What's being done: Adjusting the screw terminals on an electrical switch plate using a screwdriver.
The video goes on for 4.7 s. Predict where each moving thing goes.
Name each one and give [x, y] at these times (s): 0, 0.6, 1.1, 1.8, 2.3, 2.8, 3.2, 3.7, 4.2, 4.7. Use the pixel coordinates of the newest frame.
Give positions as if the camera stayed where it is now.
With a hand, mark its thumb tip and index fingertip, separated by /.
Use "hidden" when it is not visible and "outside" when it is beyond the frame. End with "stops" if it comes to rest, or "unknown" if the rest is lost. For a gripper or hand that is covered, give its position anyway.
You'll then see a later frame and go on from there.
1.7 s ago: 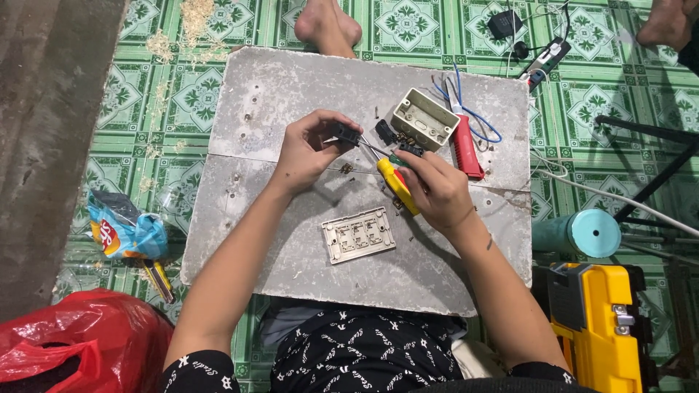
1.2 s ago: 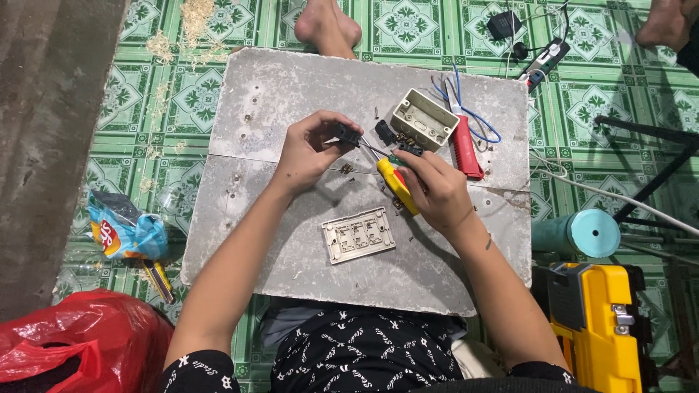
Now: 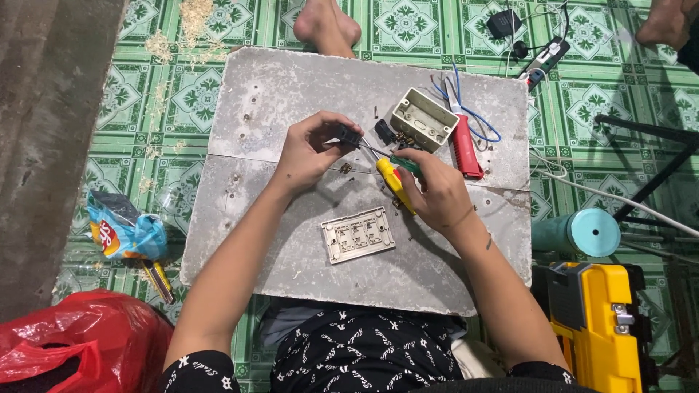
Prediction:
right hand: [402, 167]/[397, 148] [401, 167]/[398, 149] [402, 166]/[398, 149] [401, 166]/[396, 149] [403, 166]/[397, 151] [403, 165]/[398, 151] [400, 165]/[399, 151] [397, 170]/[399, 154] [396, 171]/[403, 158] [395, 172]/[409, 163]

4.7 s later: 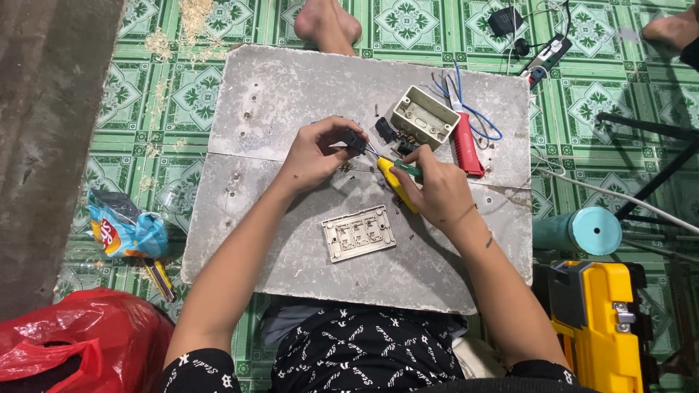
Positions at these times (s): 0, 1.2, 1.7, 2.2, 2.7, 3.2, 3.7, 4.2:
black switch module: [356, 142] [356, 145] [355, 142] [354, 139] [355, 139] [358, 143] [359, 150] [362, 157]
green-handled screwdriver: [398, 164] [400, 163] [416, 155] [415, 171] stops
left hand: [356, 155]/[361, 132] [358, 156]/[362, 132] [357, 157]/[361, 127] [358, 158]/[357, 114] [359, 158]/[362, 120] [353, 139]/[363, 121] [352, 143]/[364, 128] [354, 151]/[367, 137]
right hand: [396, 170]/[409, 162] [402, 166]/[409, 165] [417, 161]/[421, 154] [418, 180]/[420, 171] [415, 177]/[416, 165] [385, 190]/[385, 185] [383, 186]/[384, 183] [397, 168]/[391, 164]

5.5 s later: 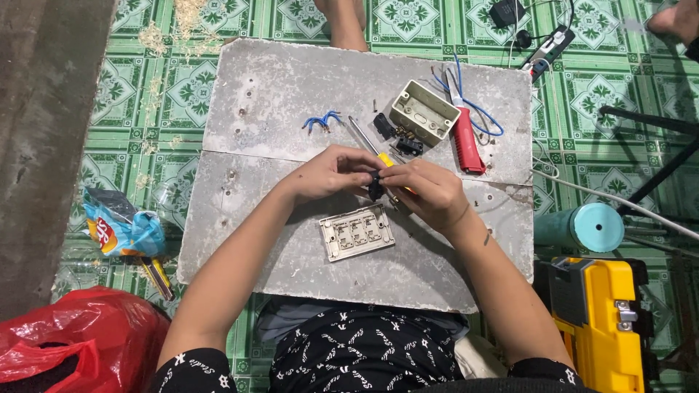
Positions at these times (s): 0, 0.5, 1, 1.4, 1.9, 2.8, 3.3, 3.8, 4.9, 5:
black switch module: [375, 186] [374, 186] [374, 181] [370, 174] [367, 169] [365, 169] [361, 171] [362, 172] [358, 165] [355, 163]
left hand: [372, 178]/[387, 167] [372, 178]/[386, 167] [369, 173]/[384, 162] [367, 166]/[380, 153] [363, 163]/[375, 149] [362, 165]/[374, 151] [359, 168]/[369, 156] stops
right hand: [389, 178]/[387, 182] [388, 176]/[387, 180] [411, 157]/[410, 156] [421, 176]/[425, 170] [424, 171]/[433, 163] [413, 177]/[417, 162] [406, 184]/[412, 169] [407, 186]/[409, 171] [411, 181]/[416, 166] [412, 181]/[415, 166]

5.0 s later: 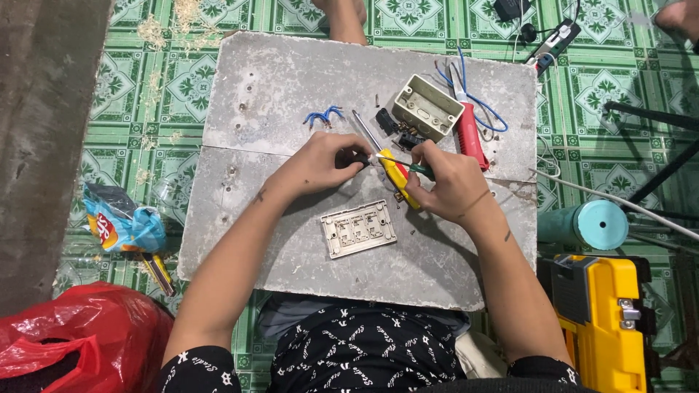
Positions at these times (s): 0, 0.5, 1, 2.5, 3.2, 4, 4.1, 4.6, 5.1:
black switch module: [356, 158] [358, 157] [351, 162] [355, 135] [352, 142] [345, 140] [343, 154] [333, 124] [340, 136]
left hand: [358, 168]/[369, 153] [360, 165]/[369, 150] [357, 161]/[365, 153] [357, 143]/[358, 146] [351, 141]/[359, 128] [345, 142]/[357, 136] [344, 147]/[358, 144] [329, 115]/[335, 109] [332, 124]/[337, 115]

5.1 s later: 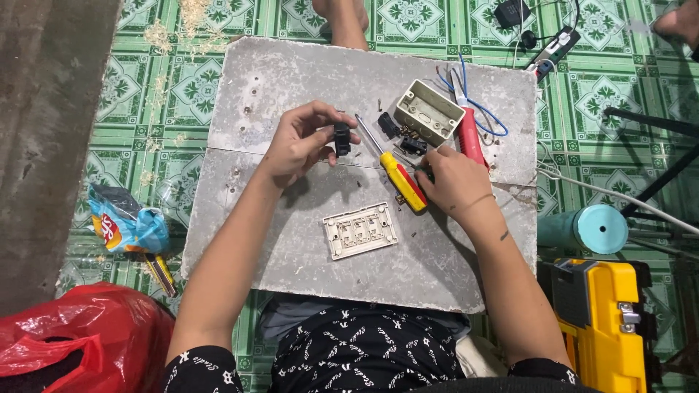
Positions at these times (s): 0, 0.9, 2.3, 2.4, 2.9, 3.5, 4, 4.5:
black switch module: [342, 139] [354, 149] [357, 161] [357, 161] [340, 134] [339, 133] [354, 149] [369, 171]
left hand: [334, 127]/[339, 118] [351, 148]/[349, 124] [353, 163]/[350, 133] [352, 162]/[349, 134] [338, 134]/[331, 114] [337, 128]/[331, 114] [352, 146]/[348, 128] [365, 165]/[369, 147]
right hand: [424, 177]/[428, 166] [423, 179]/[424, 162] [421, 175]/[422, 161] [419, 170]/[421, 158] [381, 179]/[378, 171] [360, 183]/[365, 179] [393, 165]/[389, 164] [393, 162]/[390, 166]

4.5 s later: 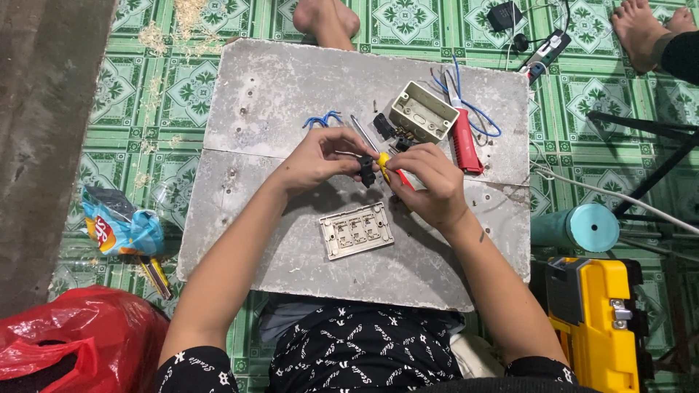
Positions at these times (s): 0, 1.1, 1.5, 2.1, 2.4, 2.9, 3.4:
green-handled screwdriver: [417, 171] [417, 171] [417, 171] [415, 170] [409, 164] [402, 165] [402, 170]
right hand: [389, 162]/[387, 167] [381, 174]/[378, 171] [407, 160]/[409, 154] [416, 174]/[418, 164] [409, 170]/[406, 157] [403, 172]/[400, 163] [400, 174]/[397, 166]

